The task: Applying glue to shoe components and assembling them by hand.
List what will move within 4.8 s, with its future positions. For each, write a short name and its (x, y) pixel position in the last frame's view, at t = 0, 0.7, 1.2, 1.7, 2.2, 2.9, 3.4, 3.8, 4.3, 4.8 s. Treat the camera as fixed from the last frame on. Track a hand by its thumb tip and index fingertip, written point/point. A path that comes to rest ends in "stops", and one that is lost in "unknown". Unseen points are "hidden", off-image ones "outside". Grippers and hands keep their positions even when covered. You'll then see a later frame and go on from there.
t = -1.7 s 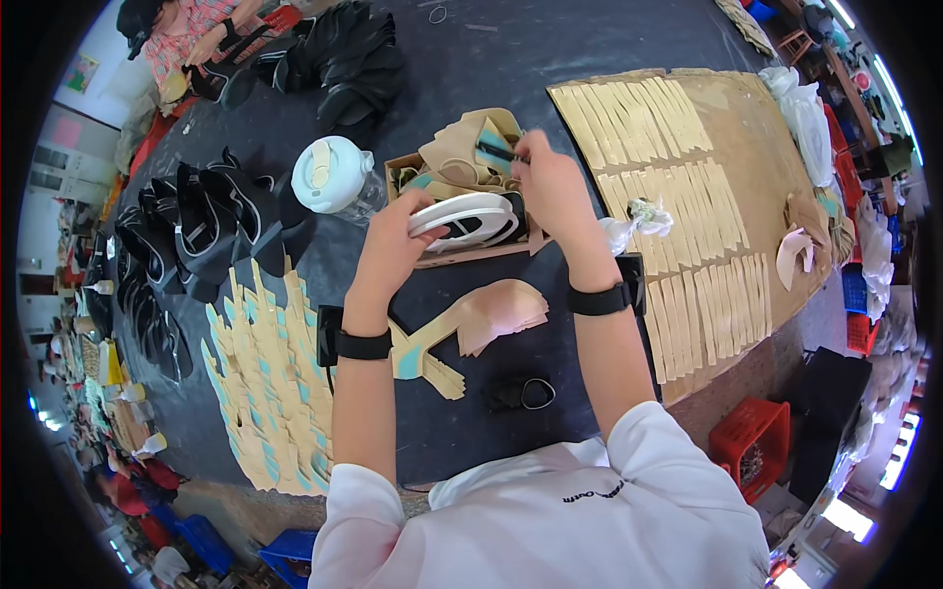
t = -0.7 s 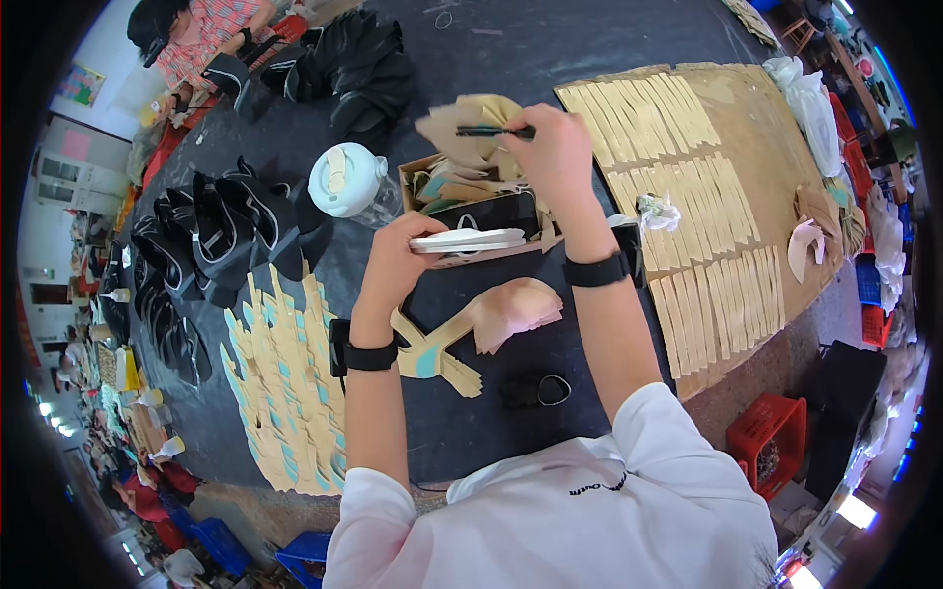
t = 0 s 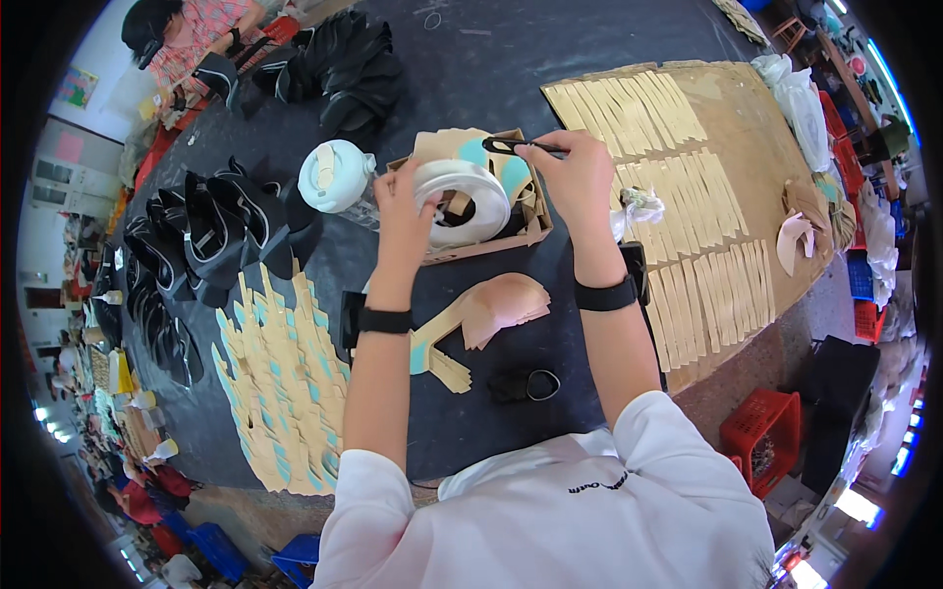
wide white tape roll: (461, 202) (474, 210) (446, 197) (464, 203) (460, 175) (464, 196) stops
thin white tape ring: (458, 206) (472, 219) (477, 253) (477, 253) (477, 253) (477, 253) (473, 189) stops
black thread snips: (516, 147) (532, 140) (534, 155) (544, 119) (517, 151) (522, 183) (525, 187) (525, 187) hidden hidden
bundle of tan and teal pieces: (466, 150) (499, 157) (466, 158) (462, 135) stops
left hand: (429, 203)/(416, 161) (480, 156)/(480, 130) (531, 206)/(518, 208) (433, 199)/(442, 166) (425, 157)/(420, 126) (483, 204)/(487, 165) (459, 222)/(457, 188) (429, 185)/(405, 132) (402, 385)/(415, 364) (483, 416)/(484, 399)
right hand: (521, 152)/(534, 148) (550, 146)/(539, 147) (555, 158)/(544, 159) (557, 132)/(547, 135) (528, 149)/(523, 156) (532, 191)/(538, 194) (540, 197)/(551, 191) (543, 330)/(544, 322) (558, 373)/(562, 355) (541, 396)/(534, 356)

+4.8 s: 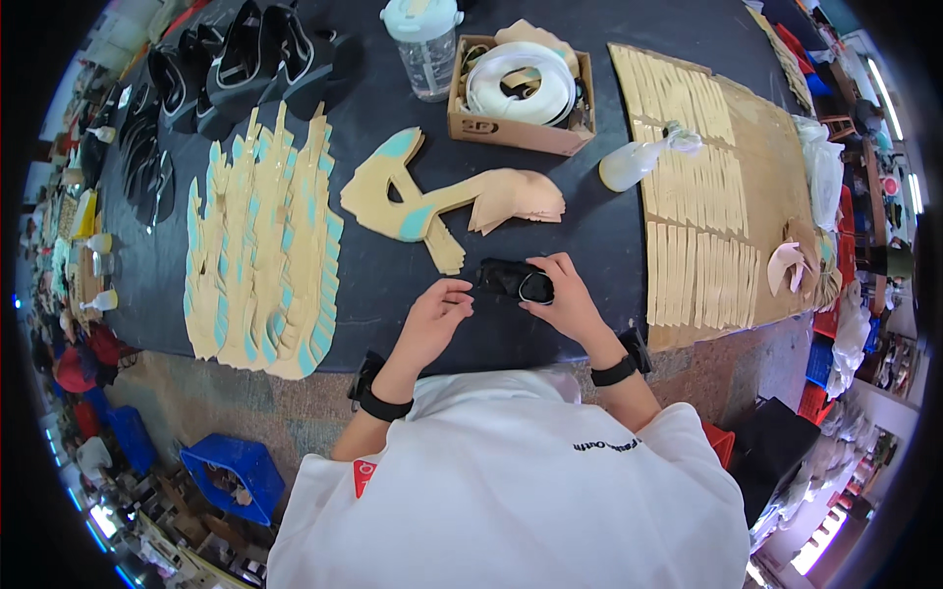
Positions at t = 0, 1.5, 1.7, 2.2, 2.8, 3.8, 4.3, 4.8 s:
black strap with ring: (516, 281) (511, 95) (512, 94) (504, 101) stops
left hand: (466, 305)/(469, 289) (418, 293)/(425, 285) (422, 303)/(428, 291) (411, 297)/(418, 288) (423, 203)/(400, 177) unknown
right hand: (527, 306)/(532, 260) (535, 160)/(538, 146) (531, 133)/(533, 120) (579, 60)/(579, 59) (486, 223)/(482, 182) unknown

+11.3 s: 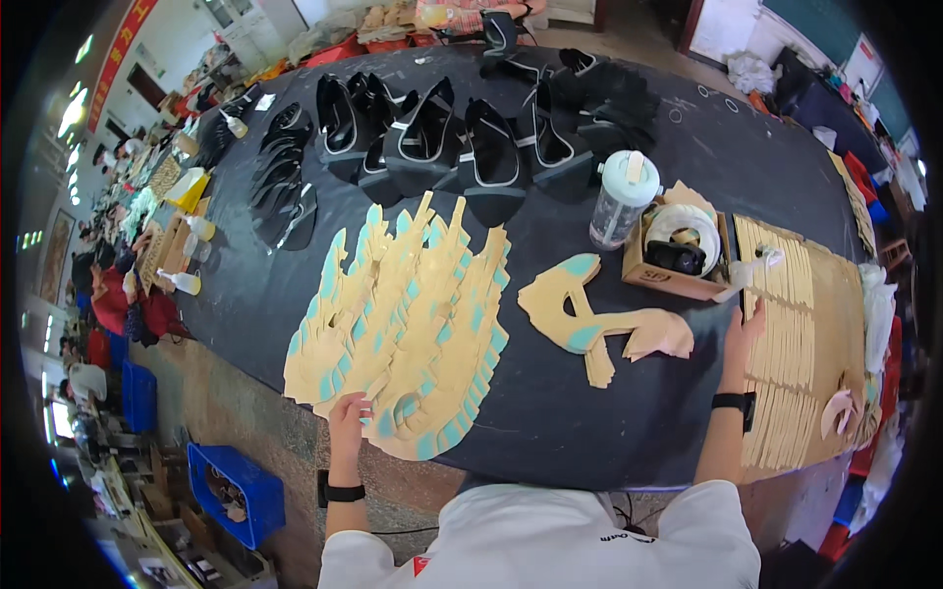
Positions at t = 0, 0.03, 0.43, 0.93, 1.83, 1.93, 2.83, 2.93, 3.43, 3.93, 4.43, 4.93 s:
stack of tan shoe uppers: (454, 398) (454, 398) (454, 398) (439, 408) (437, 403) (471, 416) (481, 421) (494, 424) stops
bundle of pinkish-tan lining pieces: (850, 386) (850, 386) (850, 386) (850, 386) (850, 386) (850, 386) (850, 386) (850, 386) (850, 386) (850, 386) (850, 386) (853, 408)
left hand: (357, 401)/(364, 395) (358, 402)/(365, 397) (395, 411)/(395, 412) (428, 447)/(426, 425) (391, 407)/(404, 404) (445, 410)/(460, 411) (453, 394)/(457, 388) (477, 402)/(473, 394) (645, 427)/(652, 429) (636, 435)/(632, 418) (572, 438)/(569, 412) (570, 483)/(565, 464)
right hand: (736, 311)/(758, 297) (736, 316)/(760, 304) (462, 437)/(475, 429) (451, 433)/(450, 437) (507, 407)/(500, 400) (554, 422)/(566, 406) (658, 461)/(669, 444) (640, 474)/(647, 465) (683, 481)/(689, 468) (692, 496)/(696, 487) (830, 431)/(836, 431) (844, 409)/(851, 407)

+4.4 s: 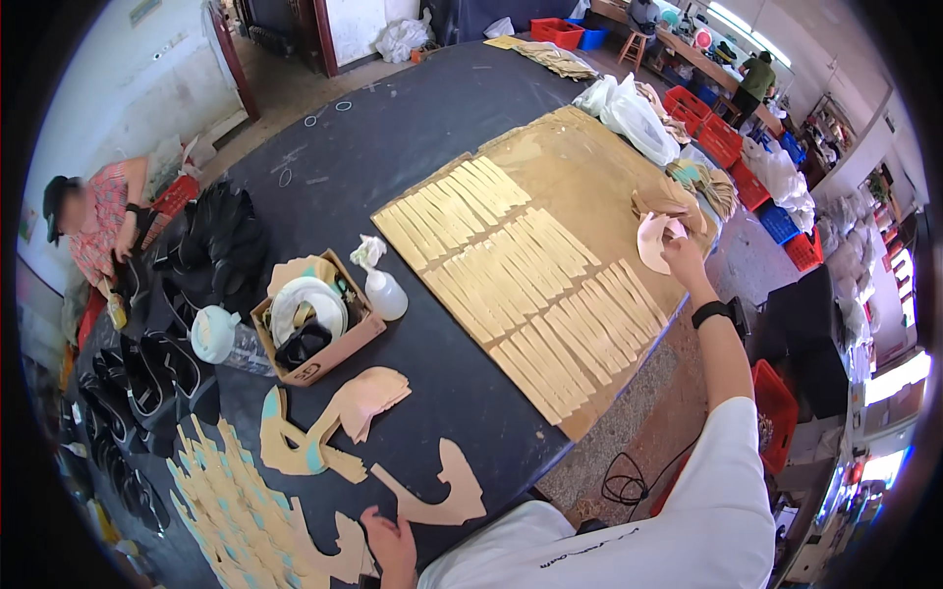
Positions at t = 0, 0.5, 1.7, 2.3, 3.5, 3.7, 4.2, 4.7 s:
bundle of pinkish-tan lining pieces: (667, 205) (669, 207) (417, 356) (420, 357) (418, 350) stops
left hand: (400, 520)/(374, 508) (435, 550)/(418, 541) (399, 396)/(396, 377) (397, 381)/(404, 372) (422, 356)/(397, 352) (434, 366)/(387, 366) (405, 392)/(372, 371) (362, 420)/(337, 387)
right hand: (661, 255)/(670, 245) (661, 218)/(667, 208) (448, 375)/(436, 359) (419, 373)/(437, 340) (414, 275)/(417, 271) (415, 267)/(421, 264) (410, 273)/(418, 264) (439, 288)/(440, 298)

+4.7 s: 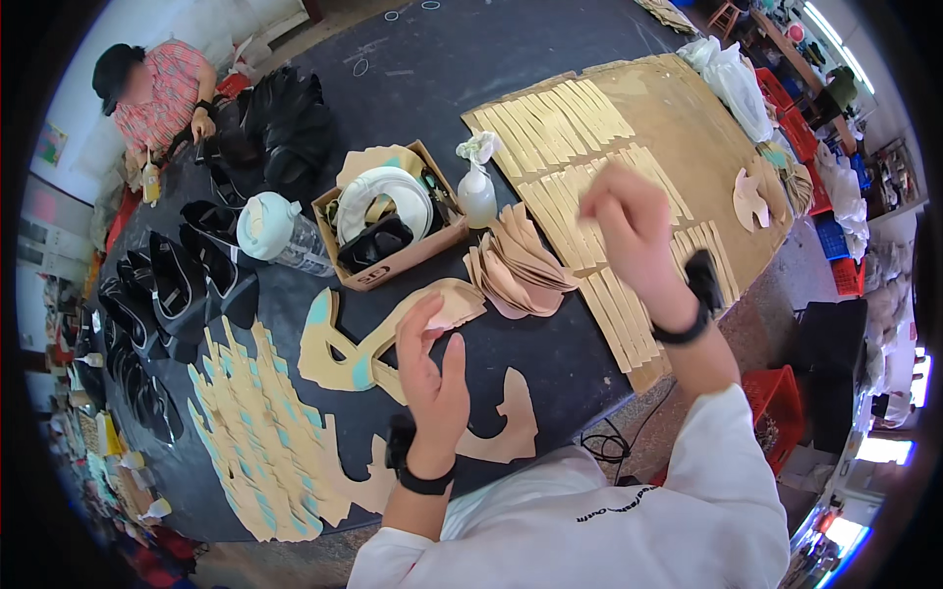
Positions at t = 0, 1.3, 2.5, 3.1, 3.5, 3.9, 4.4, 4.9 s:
single tan shoe upper: (505, 436) (505, 436) (515, 437) (509, 440) (506, 436) (505, 430) (501, 433) (490, 471)
bundle of pinkish-tan lining pieces: (519, 267) (519, 267) (519, 267) (519, 267) (519, 267) (512, 244) (518, 253) (524, 325)
narrow tan strip: hidden (473, 427) (467, 411) (464, 411) (452, 428) (453, 427) (450, 425) (459, 446)
left hand: (457, 340)/(434, 297) (523, 437)/(522, 433) (488, 403)/(485, 403) (459, 413)/(463, 415) (516, 456)/(507, 444) (499, 454)/(501, 437) (469, 452)/(481, 439) (465, 468)/(482, 464)
right hand: (586, 204)/(585, 215) (442, 414)/(427, 407) (527, 411)/(514, 406) (517, 415)/(501, 400) (529, 362)/(525, 346) (533, 220)/(540, 214) (539, 212)/(536, 208) (532, 345)/(527, 349)

